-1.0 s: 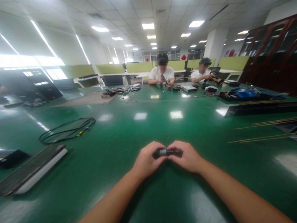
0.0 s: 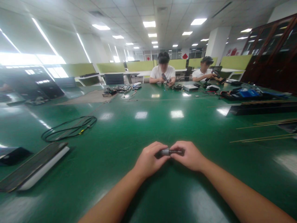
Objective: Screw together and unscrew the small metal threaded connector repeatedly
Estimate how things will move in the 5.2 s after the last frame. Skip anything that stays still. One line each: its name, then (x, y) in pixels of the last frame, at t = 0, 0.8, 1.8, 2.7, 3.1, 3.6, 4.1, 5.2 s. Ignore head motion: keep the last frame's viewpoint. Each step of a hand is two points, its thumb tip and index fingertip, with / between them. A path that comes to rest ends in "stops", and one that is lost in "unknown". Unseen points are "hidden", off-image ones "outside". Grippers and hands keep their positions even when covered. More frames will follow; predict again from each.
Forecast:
metal threaded shaft with gray cylindrical head: (166, 152) (166, 151) (164, 150) (162, 148) (161, 148) (161, 148) (161, 147) (142, 135)
small dark threaded nut: (170, 152) (170, 152) (172, 150) (174, 148) (175, 148) (175, 148) (177, 148) hidden
left hand: (169, 156)/(169, 150) (168, 156)/(168, 149) (166, 154)/(166, 148) (164, 153)/(164, 147) (164, 153)/(164, 146) (163, 152)/(163, 145) (162, 152)/(163, 145) (146, 136)/(146, 135)
right hand: (172, 155)/(169, 154) (173, 155)/(171, 153) (174, 153)/(172, 152) (175, 151)/(173, 150) (174, 151)/(174, 150) (175, 151)/(175, 150) (176, 151)/(176, 150) (185, 137)/(193, 148)

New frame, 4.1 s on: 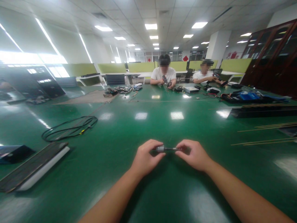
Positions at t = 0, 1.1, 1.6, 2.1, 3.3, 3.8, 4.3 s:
metal threaded shaft with gray cylindrical head: (162, 149) (144, 136) (115, 154) (60, 187) (60, 187) hidden hidden
left hand: (163, 153)/(164, 147) (148, 137)/(147, 136) unknown
right hand: (177, 153)/(177, 151) (187, 138)/(194, 150) (182, 141)/(191, 151) (175, 151)/(176, 155) (172, 158)/(173, 158) stops

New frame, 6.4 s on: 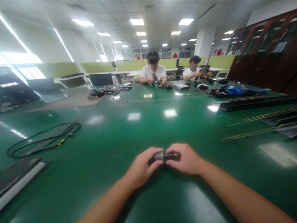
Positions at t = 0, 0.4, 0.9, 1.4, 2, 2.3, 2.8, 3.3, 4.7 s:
right hand: (168, 163)/(166, 158) (168, 162)/(165, 157) (168, 162)/(165, 157) (168, 162)/(165, 157) (168, 161)/(166, 158) (168, 161)/(166, 159) (168, 161)/(167, 159) (169, 160)/(167, 158) (169, 157)/(170, 155)

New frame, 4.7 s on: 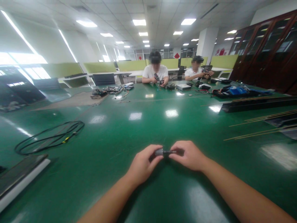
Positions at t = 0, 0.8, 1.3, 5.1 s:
metal threaded shaft with gray cylindrical head: (161, 152) (159, 150) (152, 145) hidden
small dark threaded nut: (169, 152) (172, 150) (174, 148) hidden
left hand: (161, 157)/(163, 149) (159, 155)/(161, 147) (154, 149)/(153, 142) unknown

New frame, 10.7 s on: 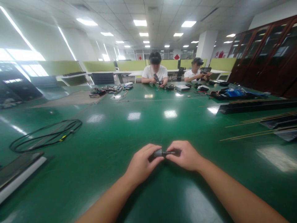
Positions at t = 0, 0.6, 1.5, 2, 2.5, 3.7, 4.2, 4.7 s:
metal threaded shaft with gray cylindrical head: (160, 153) (158, 152) (157, 150) (157, 150) (156, 149) hidden hidden outside
small dark threaded nut: (166, 153) (167, 152) (171, 150) (172, 150) (172, 149) hidden hidden hidden
right hand: (168, 157)/(167, 155) (169, 155)/(168, 154) (170, 153)/(170, 153) (171, 153)/(170, 152) (172, 152)/(171, 151) (176, 138)/(182, 151) (173, 141)/(179, 154) (166, 153)/(169, 159)

